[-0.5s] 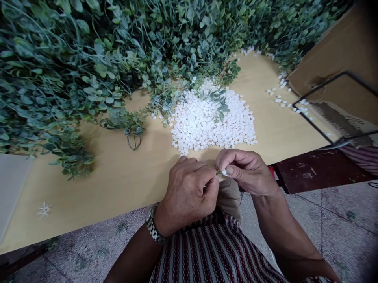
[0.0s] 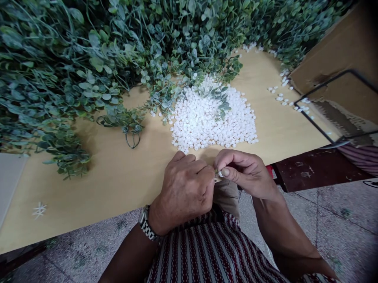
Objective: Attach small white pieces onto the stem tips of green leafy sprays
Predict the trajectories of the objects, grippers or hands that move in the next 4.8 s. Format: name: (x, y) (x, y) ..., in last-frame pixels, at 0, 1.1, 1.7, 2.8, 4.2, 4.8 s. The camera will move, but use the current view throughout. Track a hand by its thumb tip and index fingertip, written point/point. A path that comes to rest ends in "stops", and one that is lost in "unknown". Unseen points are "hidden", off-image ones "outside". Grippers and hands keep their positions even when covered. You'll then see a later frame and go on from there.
green leafy spray: (216, 174) (215, 174) (206, 169) (199, 155) (196, 164) (194, 164)
small white bud: (220, 174) (218, 173) (205, 159) hidden hidden hidden
left hand: (207, 174)/(202, 190) (211, 172)/(207, 184) (207, 164)/(209, 169) (205, 175)/(215, 167) (208, 178)/(216, 181) (207, 178)/(216, 184)
right hand: (221, 172)/(221, 175) (220, 171)/(219, 174) (234, 163)/(229, 161) (219, 174)/(215, 167) (218, 169)/(217, 173) (215, 173)/(216, 176)

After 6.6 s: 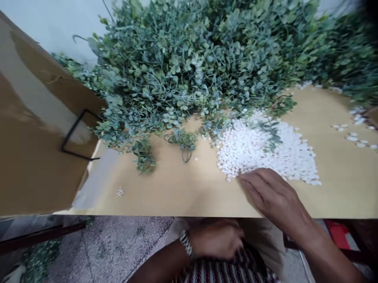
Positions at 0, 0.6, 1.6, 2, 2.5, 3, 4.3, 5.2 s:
green leafy spray: (186, 144) (186, 163) (193, 179) (242, 227) (253, 230) (251, 226) (249, 225) (245, 228)
small white bud: hidden hidden (251, 184) (255, 195) (261, 195) (258, 194) (257, 193) (254, 194)
right hand: (249, 185)/(240, 182) (249, 186)/(242, 184) (256, 189)/(257, 191) (258, 194)/(259, 198) (264, 195)/(266, 199) (262, 196)/(263, 201) (260, 197)/(262, 198) (254, 200)/(257, 199)

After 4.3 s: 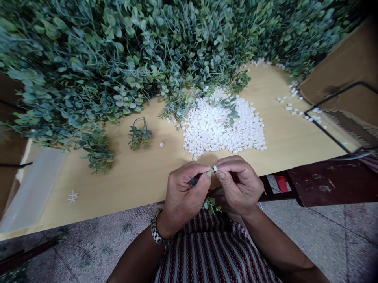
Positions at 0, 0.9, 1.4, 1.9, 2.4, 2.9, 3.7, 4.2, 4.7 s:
green leafy spray: (210, 198) (207, 201) (206, 201) (205, 200) (204, 201) (208, 204) (210, 203) (210, 206) (206, 207)
small white bud: (215, 168) (213, 169) (211, 169) (211, 169) (211, 173) (216, 184) (216, 185) (217, 186) (217, 180)
left hand: (210, 174)/(219, 177) (209, 175)/(217, 178) (208, 175)/(216, 175) (206, 175)/(214, 176) (208, 177)/(215, 179) (207, 184)/(219, 184) (205, 185)/(218, 185) (207, 186)/(220, 187) (212, 183)/(220, 184)
right hand: (218, 172)/(218, 172) (214, 175)/(214, 174) (211, 176)/(211, 174) (209, 177)/(208, 174) (213, 176)/(216, 175) (217, 187)/(220, 184) (216, 189)/(220, 187) (215, 189)/(220, 187) (217, 185)/(219, 181)

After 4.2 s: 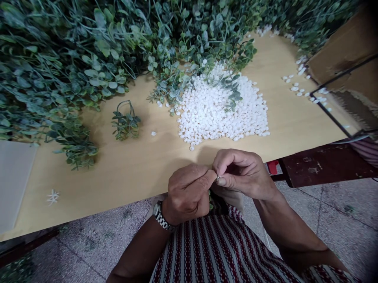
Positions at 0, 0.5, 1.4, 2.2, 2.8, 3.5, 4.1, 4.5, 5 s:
green leafy spray: (211, 200) (207, 203) (209, 200) (206, 203) (187, 170) (176, 171) (171, 171) (189, 175) (198, 176)
small white bud: (218, 178) (219, 172) (215, 171) (208, 167) (159, 135) hidden hidden hidden hidden
small white bud: hidden hidden hidden hidden hidden hidden (196, 152) (207, 164) (210, 167)
left hand: (207, 179)/(221, 179) (213, 176)/(222, 177) (211, 171)/(219, 176) (210, 166)/(214, 168) (169, 138)/(163, 142) (176, 179)/(182, 176) (174, 172)/(177, 171) (193, 172)/(200, 175) (201, 172)/(208, 177)
right hand: (216, 182)/(221, 179) (218, 178)/(221, 174) (217, 168)/(220, 169) (213, 165)/(216, 163) (209, 182)/(208, 173) (203, 165)/(194, 163) (197, 154)/(194, 156) (205, 163)/(207, 163) (209, 164)/(211, 167)

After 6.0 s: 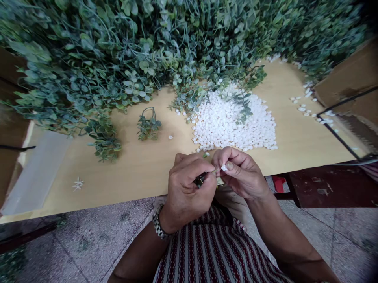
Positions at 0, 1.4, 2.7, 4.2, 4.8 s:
green leafy spray: (211, 176) (209, 177) (207, 166) (187, 166) (192, 172)
small white bud: (224, 167) (220, 171) (210, 161) hidden hidden
left hand: (211, 172)/(219, 181) (211, 173)/(217, 183) (207, 166)/(213, 169) (191, 170)/(196, 171) (201, 172)/(205, 172)
right hand: (225, 165)/(225, 169) (221, 166)/(222, 171) (225, 166)/(221, 157) (202, 149)/(198, 154) (211, 166)/(210, 166)

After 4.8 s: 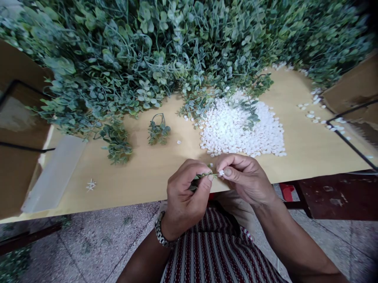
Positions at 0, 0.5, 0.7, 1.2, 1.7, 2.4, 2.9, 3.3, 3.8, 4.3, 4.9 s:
green leafy spray: (202, 177) (204, 178) (204, 178) (204, 180) (205, 179) (204, 178) (204, 177) (196, 191) (225, 195) (223, 193) (215, 196)
small white bud: (221, 173) (223, 176) (222, 175) (221, 177) (221, 176) (219, 177) (218, 175) (223, 170) (247, 182) (230, 178) (228, 191)
left hand: (211, 177)/(216, 177) (213, 178)/(219, 180) (213, 178)/(218, 179) (211, 180)/(219, 182) (212, 178)/(219, 183) (211, 177)/(217, 183) (214, 176)/(219, 181) (185, 188)/(188, 187) (222, 192)/(222, 176) (234, 186)/(228, 183) (229, 195)/(228, 195)
right hand: (221, 171)/(220, 171) (223, 172)/(222, 174) (223, 173)/(221, 175) (220, 174)/(220, 176) (221, 173)/(221, 176) (219, 174)/(220, 176) (218, 173)/(219, 173) (236, 174)/(231, 172) (240, 183)/(241, 182) (235, 184)/(232, 180) (243, 195)/(240, 184)

